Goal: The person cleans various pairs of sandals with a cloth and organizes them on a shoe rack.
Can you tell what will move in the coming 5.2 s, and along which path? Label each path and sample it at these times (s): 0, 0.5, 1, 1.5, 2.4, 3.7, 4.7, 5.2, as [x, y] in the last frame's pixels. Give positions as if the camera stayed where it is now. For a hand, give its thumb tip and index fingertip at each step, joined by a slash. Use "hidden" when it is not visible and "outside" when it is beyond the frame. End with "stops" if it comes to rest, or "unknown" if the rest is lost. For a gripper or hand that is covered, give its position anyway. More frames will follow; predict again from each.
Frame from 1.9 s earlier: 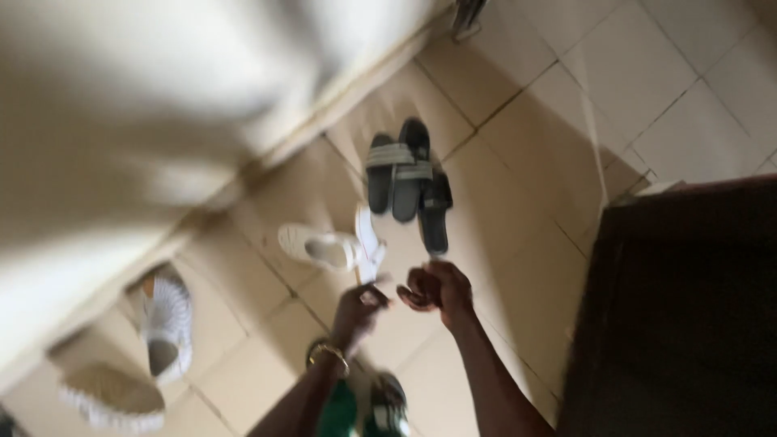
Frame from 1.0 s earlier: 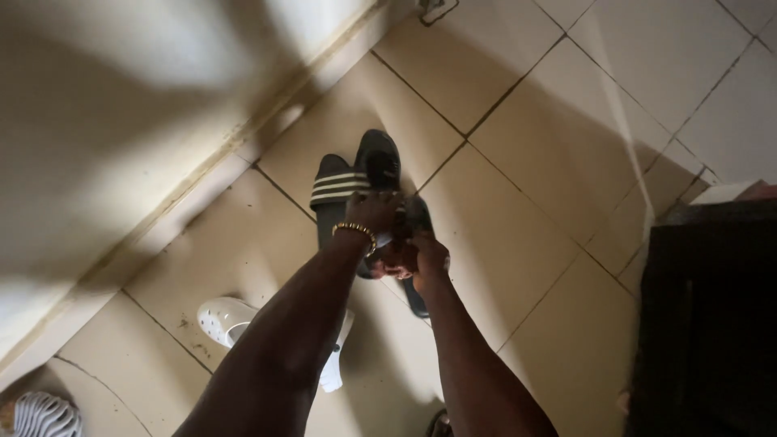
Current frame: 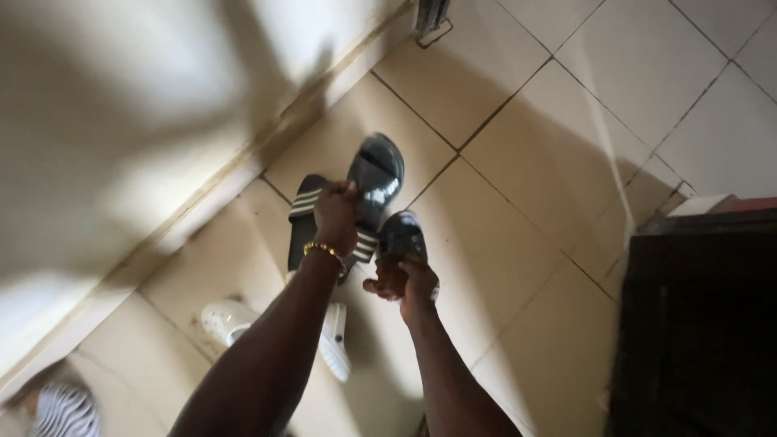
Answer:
black slide sandal: [371, 188] [348, 233] hidden hidden hidden hidden hidden hidden
black slide sandal: [402, 246] [426, 248] [422, 245] [181, 257] outside hidden hidden hidden
dark brown cloth: [387, 280] [407, 309] outside hidden hidden hidden hidden hidden
left hand: [351, 184]/[348, 184] [319, 220]/[317, 198] unknown
right hand: [388, 258]/[396, 250] [427, 288]/[446, 273] outside/[528, 371] unknown

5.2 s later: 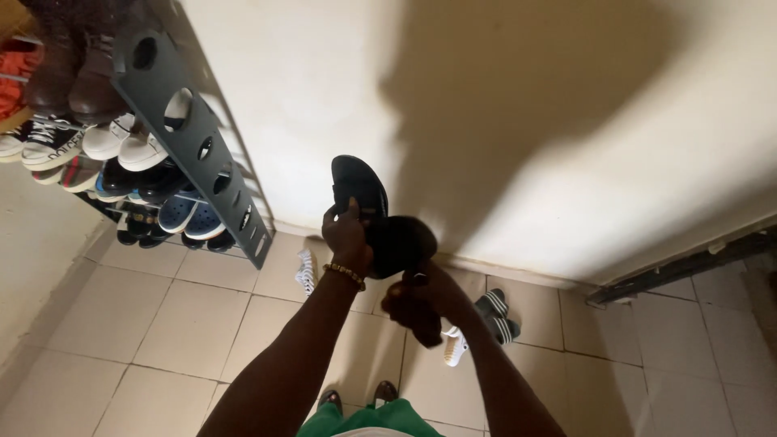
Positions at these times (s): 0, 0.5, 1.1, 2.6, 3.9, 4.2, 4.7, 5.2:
black slide sandal: [358, 204] [375, 210] [366, 217] [331, 166] [362, 202] [364, 202] [363, 202] [371, 184]
black slide sandal: [398, 246] [436, 237] [426, 236] [369, 196] [365, 268] [364, 269] [374, 267] [385, 258]
dark brown cloth: [413, 313] [463, 268] [456, 259] [350, 223] [414, 230] [417, 234] [427, 231] [401, 209]
left hand: [352, 198]/[342, 203] [370, 193]/[358, 196] [362, 209]/[359, 197] [352, 191]/[354, 196] [369, 271]/[377, 241] [370, 280]/[379, 244] [370, 277]/[376, 250] [381, 257]/[383, 230]
right hand: [406, 282]/[404, 283] [463, 227]/[468, 231] [462, 217]/[462, 221] [328, 233]/[338, 215] [416, 197]/[418, 197] [410, 194]/[421, 210] [438, 204]/[432, 208] [401, 212]/[421, 203]

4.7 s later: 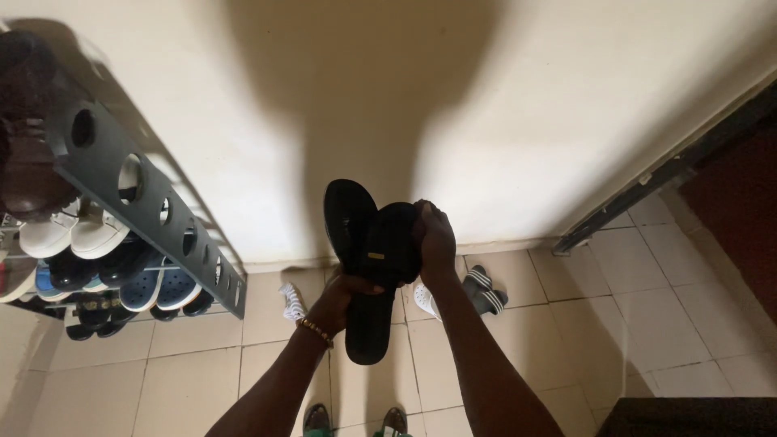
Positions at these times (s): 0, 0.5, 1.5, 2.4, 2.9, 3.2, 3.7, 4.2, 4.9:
black slide sandal: [348, 221] [353, 201] [334, 202] [284, 204] [262, 209] [318, 187] [340, 192] [372, 241] [364, 205]
black slide sandal: [379, 279] [388, 268] [377, 250] [348, 234] [336, 233] [370, 245] [373, 259] [420, 237] [403, 206]
dark brown cloth: [421, 231] [389, 217] [386, 250] [382, 269] [375, 296] [390, 271] [411, 269] [445, 251] [414, 257]
left hand: [379, 290]/[374, 262] [386, 269]/[376, 242] [365, 209]/[361, 215] [325, 201]/[320, 214] [312, 203]/[308, 210] [352, 211]/[355, 216] [347, 224]/[368, 230] [374, 233]/[383, 238] [349, 219]/[391, 209]
right hand: [425, 202]/[419, 208] [392, 220]/[406, 206] [367, 248]/[367, 237] [357, 284]/[358, 283] [392, 255]/[395, 260] [384, 260]/[387, 264] [394, 246]/[409, 224] [442, 216]/[436, 200] [344, 267]/[359, 224]

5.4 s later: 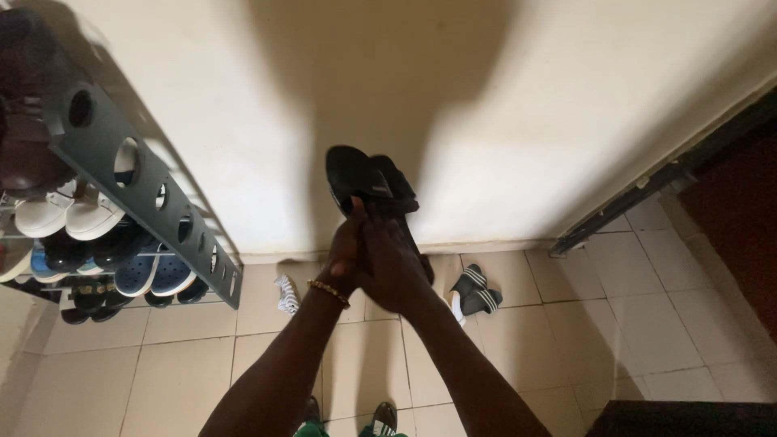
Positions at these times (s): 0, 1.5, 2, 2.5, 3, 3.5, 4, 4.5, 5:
black slide sandal: [357, 188] [421, 259] [402, 267] [414, 289] [411, 298] [420, 305] [365, 250] [304, 215] [290, 213]
black slide sandal: [397, 198] [436, 187] [421, 235] [444, 268] [443, 279] [471, 253] [389, 228] [335, 211] [318, 209]
dark brown cloth: [410, 255] [433, 201] [443, 242] [445, 220] [456, 237] [442, 234] [393, 257] [321, 257] [302, 261]
left hand: [355, 200]/[379, 206] [414, 251]/[414, 258] [412, 242]/[407, 247] [424, 285]/[425, 270] [428, 297]/[420, 283] [418, 284]/[418, 278] [356, 233]/[366, 243] [291, 212]/[318, 208] [275, 201]/[292, 213]
right hand: [348, 270]/[360, 220] [420, 210]/[413, 199] [421, 204]/[419, 201] [433, 214]/[426, 213] [439, 227]/[444, 238] [433, 220]/[431, 210] [385, 255]/[389, 239] [287, 295]/[300, 231] [271, 292]/[274, 254]

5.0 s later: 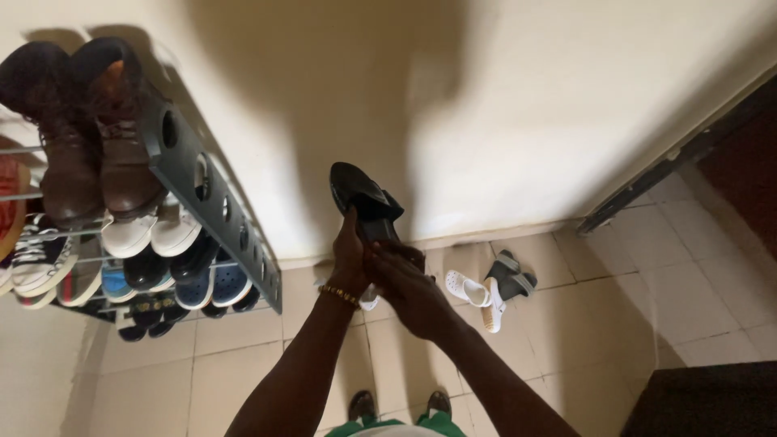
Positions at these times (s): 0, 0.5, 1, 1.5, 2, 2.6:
black slide sandal: [367, 216] [370, 225] [377, 208] [416, 205] [477, 245] [484, 300]
black slide sandal: [392, 210] [393, 220] [398, 192] [445, 181] [509, 218] [514, 286]
dark brown cloth: [395, 259] [412, 259] [441, 226] [460, 277] [517, 241] [519, 275]
left hand: [356, 206]/[364, 216] [394, 234]/[390, 235] [406, 214]/[398, 215] [431, 219]/[422, 212] [482, 258]/[477, 248] [499, 313]/[492, 296]
right hand: [370, 290]/[367, 255] [399, 269]/[388, 248] [437, 235]/[433, 224] [459, 243]/[455, 233] [521, 219]/[517, 199] [511, 258]/[509, 243]

